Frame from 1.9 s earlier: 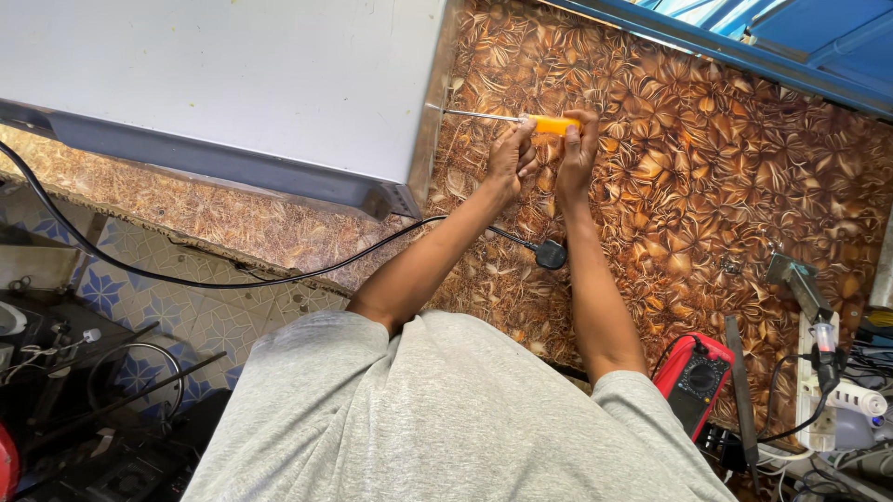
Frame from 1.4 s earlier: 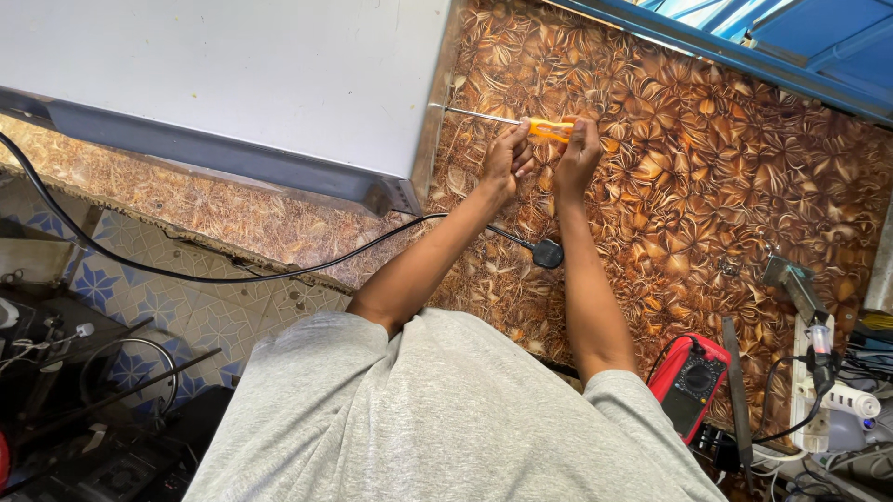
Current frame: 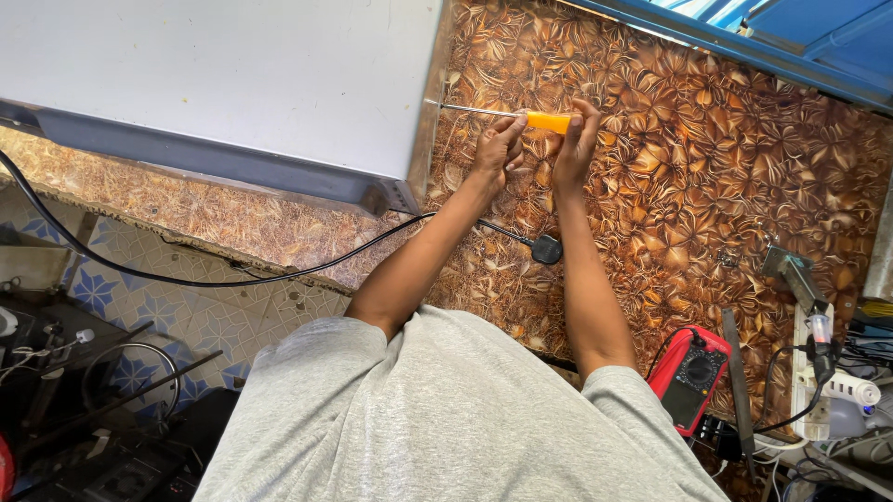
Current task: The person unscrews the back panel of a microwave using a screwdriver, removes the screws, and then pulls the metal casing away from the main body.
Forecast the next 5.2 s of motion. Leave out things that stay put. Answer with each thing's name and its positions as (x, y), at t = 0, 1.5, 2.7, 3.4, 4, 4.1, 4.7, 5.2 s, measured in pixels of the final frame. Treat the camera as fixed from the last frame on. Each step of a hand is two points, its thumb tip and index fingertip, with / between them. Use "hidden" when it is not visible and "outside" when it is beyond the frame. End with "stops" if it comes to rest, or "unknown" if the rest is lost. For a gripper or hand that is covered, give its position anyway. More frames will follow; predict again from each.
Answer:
left hand: (524, 114)/(527, 119) (504, 111)/(523, 111) (494, 110)/(506, 113) (461, 107)/(469, 103) (459, 106)/(463, 97) (458, 106)/(461, 96) (454, 104)/(460, 95) (452, 97)/(459, 106)
right hand: (579, 116)/(569, 102) (572, 115)/(561, 108) (579, 115)/(568, 107) (572, 117)/(556, 111) (560, 119)/(565, 100) (578, 114)/(564, 103) (565, 115)/(560, 104) (564, 125)/(568, 112)

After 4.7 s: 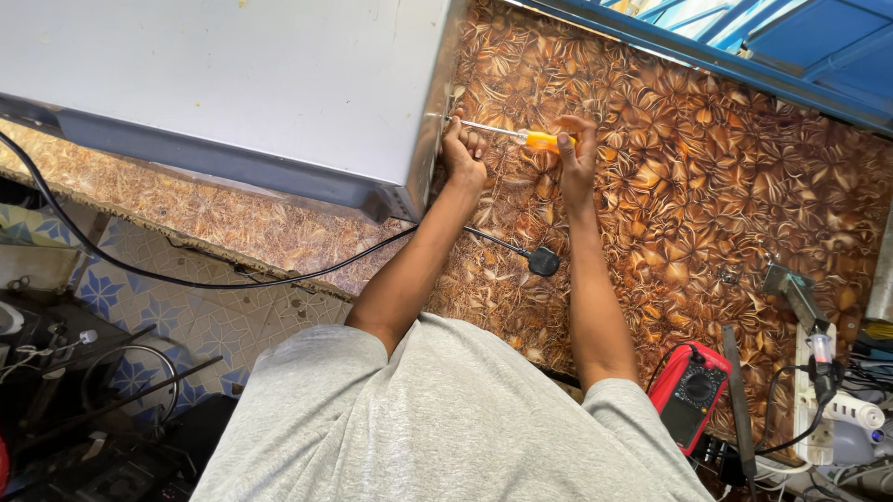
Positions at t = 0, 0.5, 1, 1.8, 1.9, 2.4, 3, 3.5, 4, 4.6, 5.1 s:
orange-handled screwdriver: (525, 137) (530, 136) (548, 142) (569, 129) (569, 130) (602, 155) (668, 307) (636, 307) (612, 329) (612, 329) hidden
silver metal microwave casing: (230, 72) (230, 72) (230, 72) (230, 72) (230, 72) (230, 72) (230, 72) (230, 72) (230, 72) (230, 72) outside
left hand: (456, 117)/(462, 108) (455, 110)/(462, 120) (456, 114)/(466, 111) (473, 147)/(466, 135) (475, 154)/(468, 137) (501, 155)/(490, 149) (685, 224)/(688, 213) (659, 206)/(687, 186) (366, 276)/(386, 258) outside (79, 157)/(84, 143)
right hand: (562, 130)/(558, 119) (561, 139)/(566, 127) (577, 139)/(581, 135) (615, 136)/(616, 133) (614, 137)/(615, 134) (644, 169)/(646, 170) (655, 331)/(666, 323) (614, 318)/(624, 318) (449, 238)/(453, 223) (416, 223)/(430, 206) (396, 229)/(402, 207)

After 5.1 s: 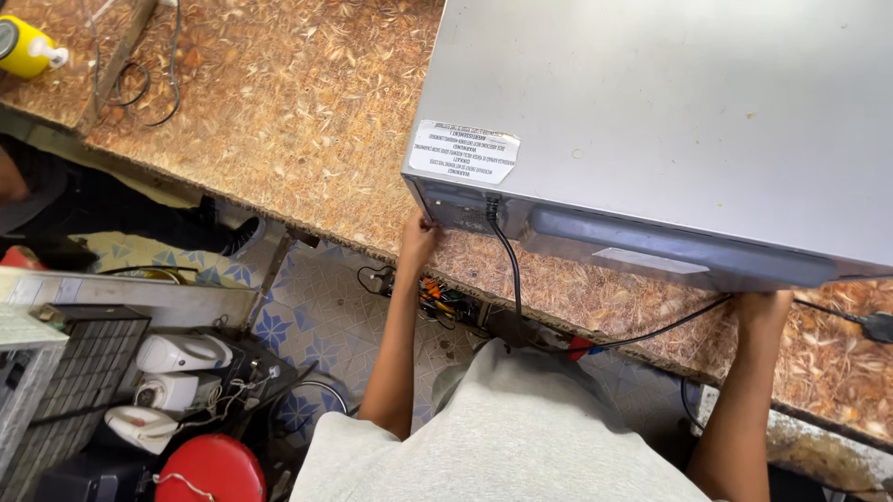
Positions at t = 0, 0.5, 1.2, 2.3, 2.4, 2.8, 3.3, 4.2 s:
silver metal microwave casing: (670, 112) (673, 90) (687, 94) (680, 91) (695, 89) (714, 78) (695, 89) (665, 120)
left hand: (438, 232)/(440, 219) (434, 233)/(435, 220) (434, 226)/(436, 217) (418, 238)/(429, 233) (420, 236)/(428, 232) (439, 251)/(439, 279) (578, 180)/(601, 223) (572, 208)/(557, 254)
right hand: (734, 291)/(741, 269) (747, 292)/(749, 276) (764, 305)/(751, 297) (755, 295)/(719, 238) (760, 254)/(709, 220) (750, 215)/(711, 219) (747, 209)/(720, 229) (766, 240)/(707, 247)

